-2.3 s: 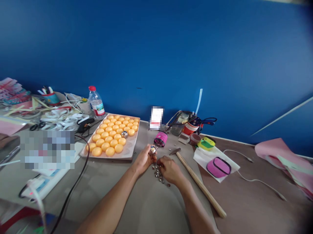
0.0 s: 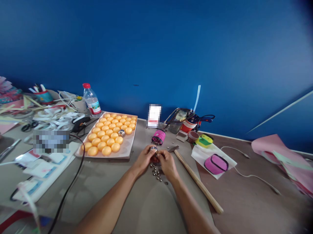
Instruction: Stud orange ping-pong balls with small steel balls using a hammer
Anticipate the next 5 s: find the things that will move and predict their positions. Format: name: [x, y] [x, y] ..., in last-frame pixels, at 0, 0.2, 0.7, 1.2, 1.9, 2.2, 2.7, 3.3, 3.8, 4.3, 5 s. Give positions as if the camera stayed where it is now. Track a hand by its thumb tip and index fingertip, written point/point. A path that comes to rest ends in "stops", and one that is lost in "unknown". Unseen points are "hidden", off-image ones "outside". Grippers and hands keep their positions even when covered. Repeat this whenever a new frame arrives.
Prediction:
left hand: [155, 150]/[156, 148] [156, 151]/[156, 148] [157, 150]/[157, 148] [151, 145]/[155, 146] [153, 147]/[154, 146] [152, 146]/[152, 149] [148, 143]/[153, 149] [152, 146]/[155, 146] [155, 150]/[158, 147] [156, 152]/[159, 148] [157, 152]/[160, 148]
right hand: [158, 155]/[157, 156] [159, 154]/[157, 155] [158, 153]/[158, 155] [168, 150]/[168, 149] [164, 157]/[159, 156] [163, 161]/[159, 162] [162, 162]/[158, 163] [163, 154]/[164, 155] stops

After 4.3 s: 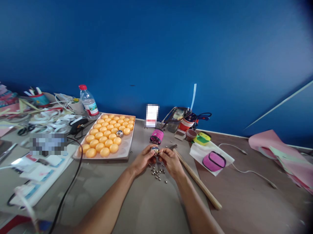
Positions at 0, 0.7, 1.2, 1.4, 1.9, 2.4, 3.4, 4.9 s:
right hand: [160, 153]/[160, 153] [159, 154]/[161, 154] [158, 154]/[161, 155] [161, 152]/[162, 152] [167, 165]/[162, 163] [163, 152]/[165, 153] [159, 154]/[160, 155] [168, 147]/[169, 151]

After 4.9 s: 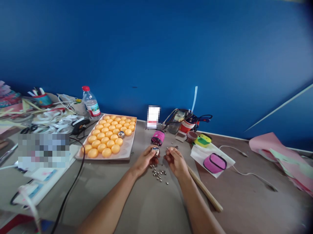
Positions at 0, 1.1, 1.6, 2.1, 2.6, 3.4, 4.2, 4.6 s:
steel-studded ball: [156, 152] [143, 147] [148, 149] [146, 149] [147, 149] [145, 149] [146, 150] [145, 152]
wooden-handled hammer: [195, 177] [194, 177] [177, 169] [174, 168] [176, 167] [170, 170] [175, 167] [169, 169]
left hand: [154, 151]/[158, 147] [141, 141]/[146, 142] [144, 142]/[151, 146] [142, 141]/[149, 147] [143, 141]/[148, 151] [145, 143]/[148, 143] [145, 142]/[149, 147] [144, 142]/[148, 147]
right hand: [170, 148]/[170, 152] [178, 156]/[177, 155] [165, 153]/[160, 150] [164, 154]/[158, 153] [163, 152]/[159, 155] [162, 154]/[157, 155] [163, 152]/[161, 157] [162, 153]/[160, 158]

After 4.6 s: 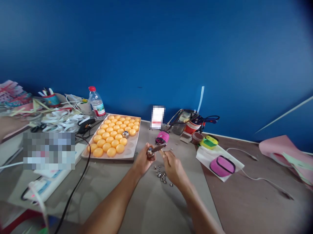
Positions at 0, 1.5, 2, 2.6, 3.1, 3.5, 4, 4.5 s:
wooden-handled hammer: [175, 171] [182, 168] [179, 171] [180, 170] [178, 171] [180, 171] [177, 172] [172, 173]
right hand: [168, 154]/[165, 159] [172, 153]/[169, 158] [166, 156]/[161, 158] [171, 154]/[169, 161] [166, 155]/[161, 158] [170, 155]/[167, 161] [164, 157]/[159, 160] [163, 158]/[158, 160]

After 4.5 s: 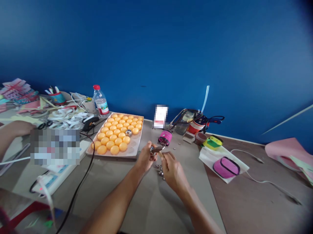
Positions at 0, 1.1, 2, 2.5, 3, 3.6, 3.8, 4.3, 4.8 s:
steel-studded ball: [152, 150] [155, 149] [156, 144] [156, 146] [154, 143] [159, 144] [173, 145] [152, 148] [147, 143]
wooden-handled hammer: [175, 172] [176, 172] [185, 169] [183, 171] [197, 167] [203, 177] stops
left hand: [152, 141]/[156, 148] [152, 142]/[158, 144] [151, 141]/[157, 143] [150, 140]/[157, 151] [151, 141]/[154, 141] [150, 144]/[147, 136] [149, 142]/[145, 134] [130, 135]/[130, 127] [129, 146]/[128, 138]
right hand: [166, 158]/[161, 159] [167, 156]/[162, 158] [175, 152]/[170, 155] [170, 154]/[163, 151] [184, 150]/[182, 147] [184, 155]/[183, 154] stops

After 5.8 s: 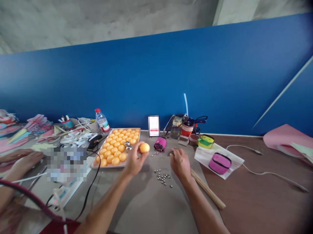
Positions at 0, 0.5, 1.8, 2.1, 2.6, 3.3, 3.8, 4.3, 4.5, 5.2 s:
orange ping-pong ball: [144, 148] [154, 154] [148, 150] [150, 150] [150, 151] [152, 155] [152, 156] [152, 154] stops
left hand: [145, 152]/[143, 144] [155, 154]/[154, 150] [146, 149]/[150, 147] [149, 152]/[152, 149] [146, 151]/[153, 153] [149, 157]/[155, 154] [148, 158]/[156, 154] [149, 153]/[155, 154] stops
right hand: [173, 155]/[171, 151] [169, 159]/[166, 157] [167, 157]/[167, 158] [166, 156]/[167, 157] [167, 156]/[167, 157] [167, 157]/[167, 157] [167, 157]/[167, 158] [167, 155]/[167, 153] [165, 156]/[165, 155] [170, 154]/[171, 153]

